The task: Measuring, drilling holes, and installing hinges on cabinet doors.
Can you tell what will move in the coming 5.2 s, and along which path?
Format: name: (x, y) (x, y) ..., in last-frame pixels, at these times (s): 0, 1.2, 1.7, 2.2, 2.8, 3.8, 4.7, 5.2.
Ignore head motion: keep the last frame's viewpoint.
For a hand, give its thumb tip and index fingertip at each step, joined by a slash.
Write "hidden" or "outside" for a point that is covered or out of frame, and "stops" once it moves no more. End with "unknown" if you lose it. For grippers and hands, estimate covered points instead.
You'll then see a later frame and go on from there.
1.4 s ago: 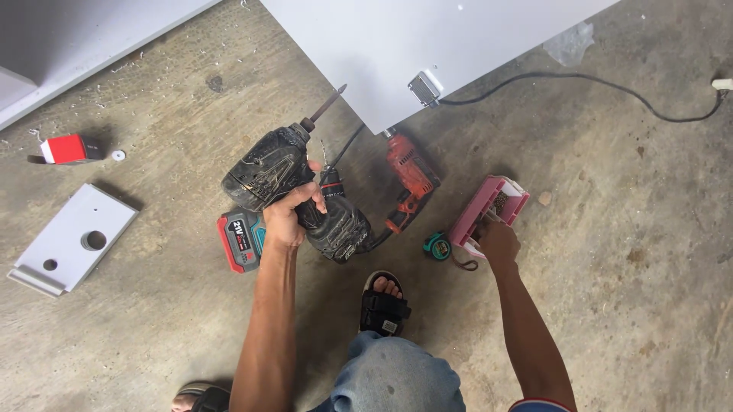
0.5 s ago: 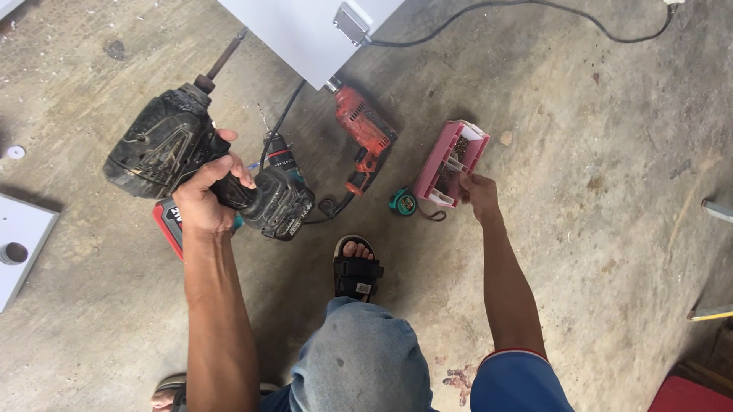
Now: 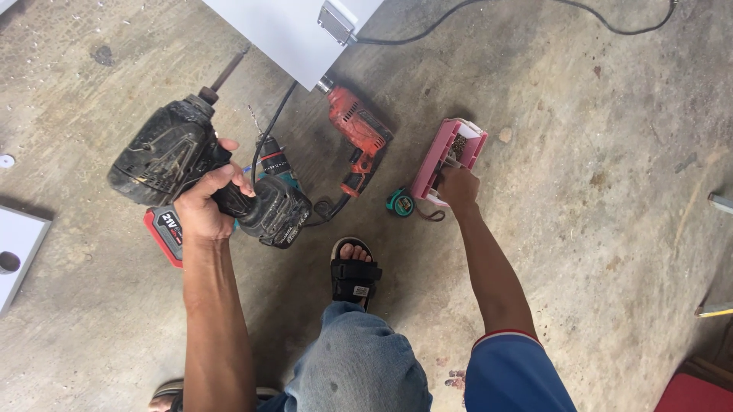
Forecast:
black cordless impact driver: (204, 172) (202, 166) (205, 169) (213, 175) (222, 178) (241, 186) (281, 170) (308, 160)
white cabinet door with lock: (298, 29) (298, 29) (298, 29) (298, 29) (298, 29) (298, 29) (298, 29) outside
small screw: hidden hidden hidden hidden hidden (302, 79) (345, 51) hidden
left hand: (228, 171)/(230, 145) (229, 166)/(230, 141) (231, 168)/(233, 144) (240, 173)/(239, 151) (245, 175)/(246, 156) (258, 189)/(259, 178) (306, 171)/(305, 148) (325, 161)/(317, 146)
right hand: (444, 182)/(441, 173) (451, 180)/(455, 180) (447, 179)/(447, 176) (448, 184)/(448, 183) (443, 161)/(443, 159) (307, 79)/(304, 73) (342, 64)/(342, 48) (380, 49)/(394, 5)

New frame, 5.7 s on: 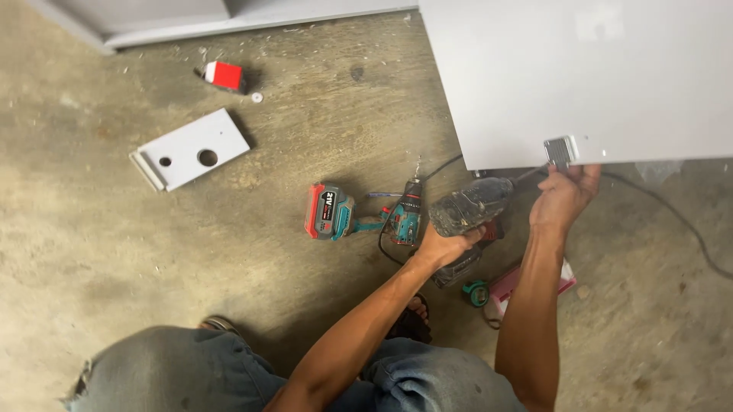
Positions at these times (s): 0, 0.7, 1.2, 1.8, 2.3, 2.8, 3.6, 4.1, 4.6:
black cordless impact driver: (467, 223) (458, 220) (459, 225) (247, 139) (73, 281) (92, 284) (53, 299) stops
white cabinet door with lock: (578, 80) (594, 87) (590, 72) (572, 41) outside outside outside hidden hidden
small keys on a ring: hidden hidden hidden hidden (368, 127) outside hidden hidden outside
left hand: (484, 229)/(480, 209) (475, 225)/(478, 212) (482, 227)/(478, 223) (284, 147)/(278, 142) (133, 276)/(149, 258) (147, 289)/(160, 274) (62, 261)/outside (58, 264)/outside (44, 258)/outside
right hand: (543, 175)/(580, 134) (534, 180)/(579, 133) (543, 175)/(571, 143) (488, 177)/(489, 170) (368, 117)/(367, 109) (297, 9)/(309, 22) outside outside outside

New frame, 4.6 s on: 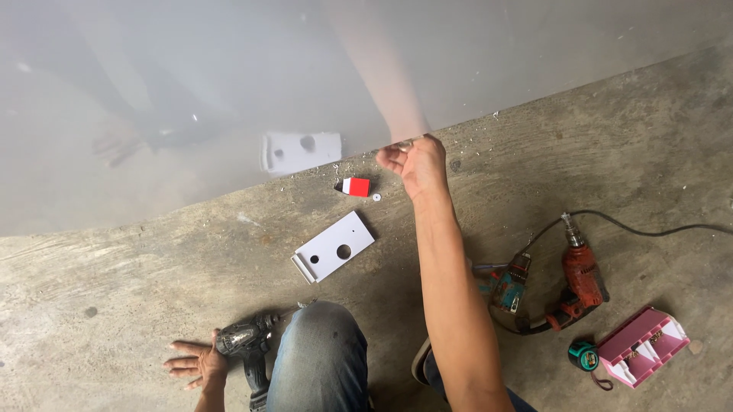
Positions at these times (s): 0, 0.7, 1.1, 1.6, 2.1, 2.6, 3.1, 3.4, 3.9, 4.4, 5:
white cabinet door with lock: hidden (466, 133) (494, 109) (494, 109) (494, 109) (493, 118) (492, 138) (511, 178) (628, 251) (641, 254) (646, 181)
plain white cabinet door: (324, 155) (324, 155) (324, 155) (324, 155) (324, 155) (324, 155) (324, 155) (324, 155) (324, 155) (242, 157) (189, 197)
small keys on a ring: (403, 147) (421, 154) (407, 136) (397, 119) (390, 113) (403, 142) (418, 174) hidden hidden hidden hidden
left hand: (218, 327)/(169, 349) (203, 345)/(151, 357) (249, 303)/(230, 287) (285, 302)/(255, 275) (287, 304)/(257, 276) (283, 308)/(257, 275) (279, 293)/(258, 269) (419, 284)/(409, 218) (466, 320)/(517, 275) (332, 160)/(326, 145) (265, 249)/(264, 242)
right hand: (407, 126)/(391, 129) (430, 143)/(416, 158) (417, 126)/(402, 140) (413, 102)/(397, 114) (401, 103)/(382, 113) (413, 114)/(398, 129) (417, 176)/(415, 181) (446, 240)/(440, 228) (506, 304)/(540, 280) (509, 290)/(516, 277) (484, 233)/(510, 211)

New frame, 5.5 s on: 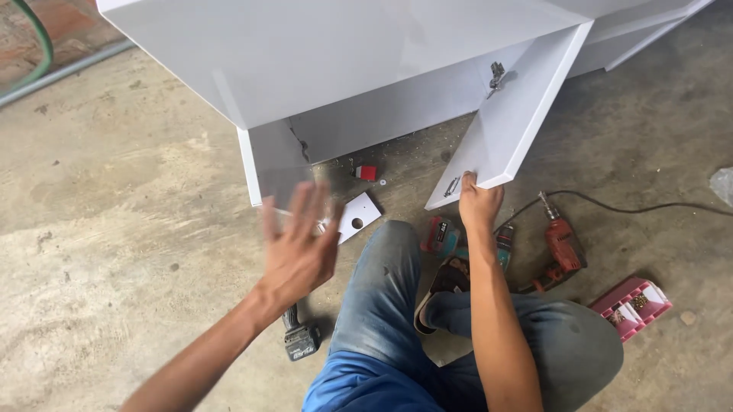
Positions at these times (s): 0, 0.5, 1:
white cabinet door with lock: (515, 114) (480, 94) (456, 80)
plain white cabinet door: (281, 166) (273, 154) (270, 153)
left hand: (330, 237)/(340, 202) (282, 179)/(268, 162) (295, 179)/(285, 182)
right hand: (466, 173)/(470, 173) (432, 142)/(475, 120) (392, 120)/(441, 108)

